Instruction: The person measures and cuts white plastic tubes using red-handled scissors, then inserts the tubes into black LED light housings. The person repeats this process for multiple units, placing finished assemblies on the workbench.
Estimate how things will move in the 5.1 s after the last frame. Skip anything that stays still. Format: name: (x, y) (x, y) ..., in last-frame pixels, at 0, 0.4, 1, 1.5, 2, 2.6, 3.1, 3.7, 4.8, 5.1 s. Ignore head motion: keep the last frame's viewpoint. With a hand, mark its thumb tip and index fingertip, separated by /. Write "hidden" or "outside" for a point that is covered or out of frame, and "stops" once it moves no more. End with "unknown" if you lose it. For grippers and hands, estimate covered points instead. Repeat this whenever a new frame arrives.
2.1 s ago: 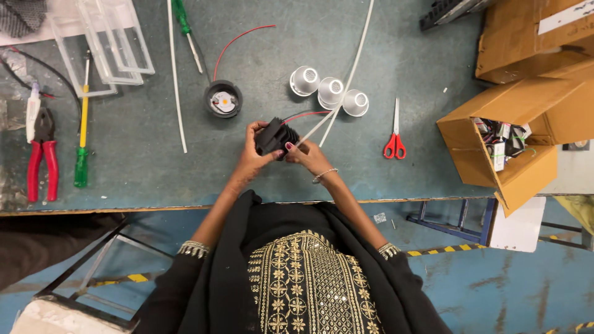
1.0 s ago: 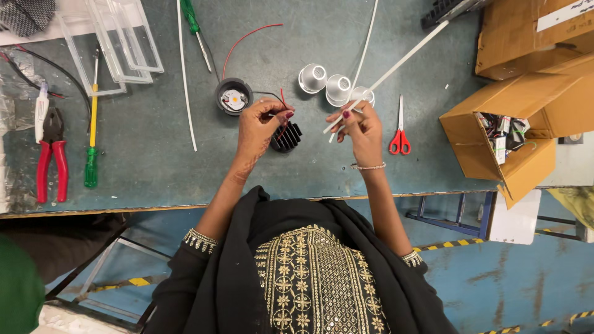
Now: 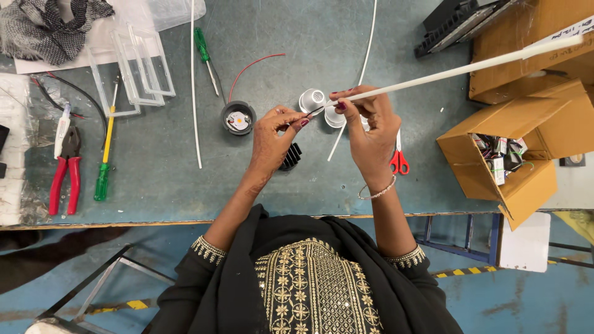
short white plastic tube: (445, 73) (378, 86) (359, 96) (368, 76) (360, 66) (328, 100) (303, 146) (294, 159) (292, 135) (311, 108)
left hand: (306, 122)/(307, 113) (310, 127)/(309, 108) (317, 133)/(303, 97) (313, 136)/(310, 130) (313, 134)/(306, 126) (289, 155)/(288, 148) (287, 170)/(277, 131) (291, 165)/(292, 136) (292, 166)/(290, 134) (292, 161)/(295, 150)
right hand: (342, 101)/(349, 94) (322, 116)/(322, 106) (314, 125)/(316, 120) (312, 124)/(320, 119) (307, 119)/(316, 117) (287, 136)/(297, 134) (280, 158)/(283, 151) (279, 159)/(282, 154) (280, 153)/(283, 146) (296, 136)/(287, 130)

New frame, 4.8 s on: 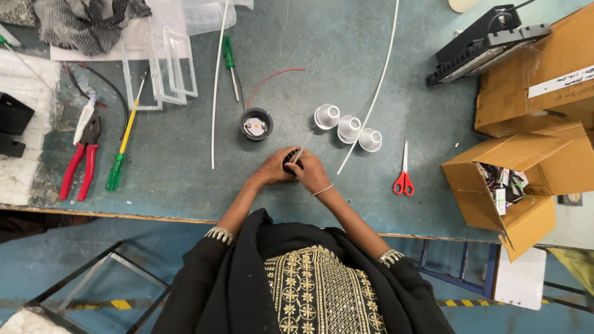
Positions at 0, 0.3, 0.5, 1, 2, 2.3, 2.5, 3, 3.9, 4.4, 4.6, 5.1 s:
black finned LED housing: (292, 161) (297, 176) (308, 169) (324, 157) (319, 163) (307, 169) (301, 175) (293, 173) (315, 178) (317, 183) (315, 183) (302, 183)
short white plastic tube: (302, 148) (324, 124) (331, 101) (344, 100) (351, 111) (351, 114) (348, 125) (349, 130) (361, 127) (366, 134) (367, 136) (359, 139)
left hand: (297, 179)/(298, 148) (301, 172)/(303, 162) (296, 145)/(310, 150) (308, 163)/(308, 132) (303, 159)/(308, 132) (290, 160)/(305, 141) (288, 163)/(301, 145) (282, 163)/(302, 149) (310, 191)/(320, 146) (310, 183)/(323, 154) (308, 180)/(322, 154) (299, 169)/(312, 154)
right hand: (288, 165)/(292, 159) (308, 148)/(299, 143) (319, 134)/(302, 130) (337, 122)/(316, 118) (344, 134)/(314, 126) (383, 105)/(365, 92) (403, 104)/(391, 93) (408, 107)/(405, 110) (417, 110)/(412, 114) (419, 109)/(414, 114) (421, 111)/(415, 114) (424, 114)/(417, 115)

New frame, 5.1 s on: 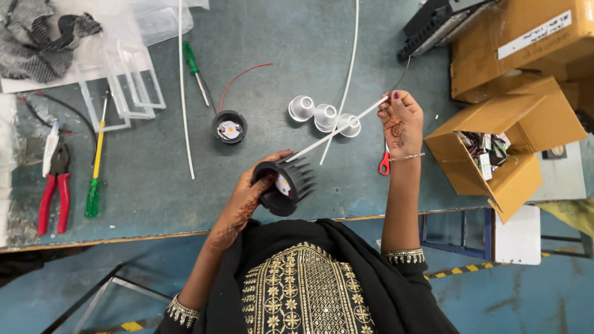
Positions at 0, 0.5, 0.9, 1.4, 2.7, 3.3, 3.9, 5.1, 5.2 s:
black finned LED housing: (282, 186) (271, 183) (269, 176) (261, 184) (230, 188) (253, 176) (282, 169) (245, 174) (245, 173)
short white plastic tube: (338, 130) (329, 135) (325, 136) (321, 142) (295, 137) (303, 117) (312, 127) (356, 174) (355, 172)
left hand: (275, 173)/(288, 154) (266, 169)/(282, 158) (260, 166)/(277, 155) (247, 178)/(267, 166) (212, 193)/(242, 175) (241, 171)/(252, 160) (272, 167)/(273, 154) (267, 195)/(269, 183) (267, 194)/(269, 180)
right hand: (398, 94)/(392, 97) (402, 99)/(391, 95) (388, 113)/(382, 113) (387, 109)/(377, 112) (345, 89)/(324, 99) (351, 80)/(329, 82) (300, 136)/(296, 136) (303, 175)/(293, 165) (301, 174)/(292, 164)

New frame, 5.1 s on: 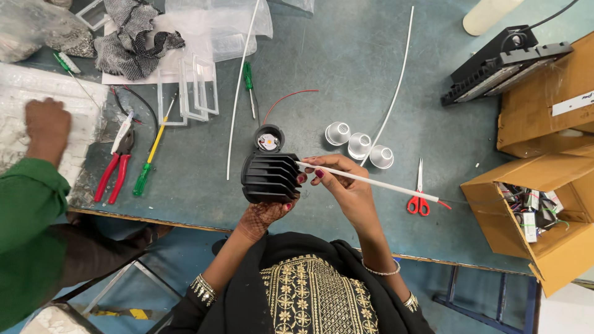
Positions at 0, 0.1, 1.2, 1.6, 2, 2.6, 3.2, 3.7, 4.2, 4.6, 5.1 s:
black finned LED housing: (270, 178) (270, 177) (274, 158) (279, 157) (299, 157) (299, 168) (290, 203) (301, 182) (295, 190) (279, 185) (279, 185)
short white plastic tube: (368, 180) (367, 179) (342, 180) (339, 179) (354, 172) (356, 168) (343, 155) (559, 170) (384, 182) (356, 182) (389, 161)
red-handled scissors: (419, 192) (419, 192) (419, 192) (419, 192) (419, 192) (419, 192) (419, 192) (419, 192) (419, 192) (419, 192) (407, 199)
left hand: (286, 202)/(290, 190) (287, 201)/(290, 187) (269, 162)/(281, 151) (275, 158)/(284, 153) (299, 166)/(287, 144) (265, 152)/(289, 148) (287, 188)/(304, 182) (306, 191)/(299, 173) (302, 189)/(302, 169) (371, 156)/(377, 152) (391, 157)/(394, 157)
right hand: (318, 172)/(311, 162) (317, 171)/(311, 162) (306, 172)/(300, 151) (291, 190)/(301, 149) (314, 171)/(312, 159) (314, 186)/(314, 155) (344, 158)/(328, 158) outside/(591, 174) (377, 191)/(367, 189) (360, 193)/(350, 193) (396, 215)/(406, 213)

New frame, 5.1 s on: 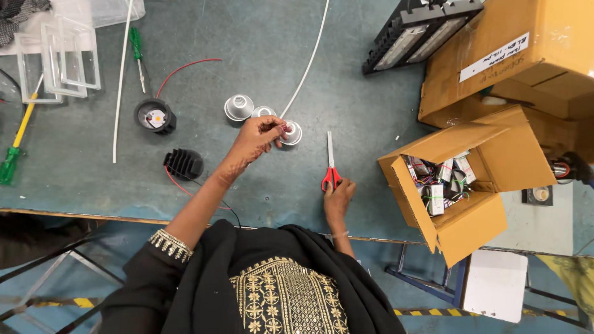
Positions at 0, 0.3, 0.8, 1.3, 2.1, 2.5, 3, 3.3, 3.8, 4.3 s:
short white plastic tube: (281, 133) (291, 136) (307, 144) (246, 170) (264, 157) (272, 152) (264, 162) (270, 150) (292, 152) (300, 177)
long white plastic tube: (122, 70) (122, 70) (122, 70) (122, 70) (122, 70) (122, 70) (122, 70) (115, 59) (227, 79) (250, 111)
long white plastic tube: (309, 65) (309, 65) (309, 65) (309, 65) (309, 65) (309, 65) (293, 60) (293, 61) (272, 77) (278, 102)
red-handled scissors: (331, 168) (331, 179) (313, 172) (309, 171) (330, 166) (347, 168) stops
left hand: (281, 128)/(288, 127) (291, 130)/(293, 133) (304, 143)/(306, 147) (305, 154)/(301, 156) (307, 142)/(308, 145) (272, 108)/(271, 109) (114, 122)/(73, 124) (121, 142)/(117, 144) (250, 155)/(260, 157) (278, 182)/(286, 185)
right hand: (328, 185)/(338, 182) (334, 196)/(341, 193) (310, 189)/(291, 189) (304, 188)/(294, 187) (321, 181)/(319, 190) (299, 165)/(295, 163) (256, 155)/(256, 161) (257, 147)/(255, 152) (272, 157)/(271, 170) (282, 188)/(291, 201)

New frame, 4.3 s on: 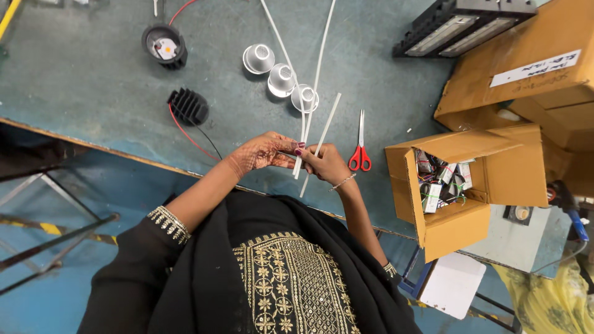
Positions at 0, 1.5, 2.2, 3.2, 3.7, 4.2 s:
short white plastic tube: (321, 144) (311, 175) (310, 165) (307, 167) (299, 171) (278, 181)
long white plastic tube: (287, 58) (292, 122) (298, 123) (301, 117) (297, 94) (294, 75)
long white plastic tube: (321, 56) (337, 138) (335, 134) (340, 127) (363, 110) (392, 93)
left hand: (297, 143)/(302, 149) (300, 216)/(301, 211) (300, 207)/(297, 197) (303, 202)/(304, 206) (289, 208)/(291, 210) (262, 225)/(264, 225)
right hand: (299, 151)/(305, 166) (302, 192)/(306, 197) (301, 182)/(296, 187) (296, 224)/(319, 166) (296, 163)/(287, 165) (297, 128)/(288, 131)

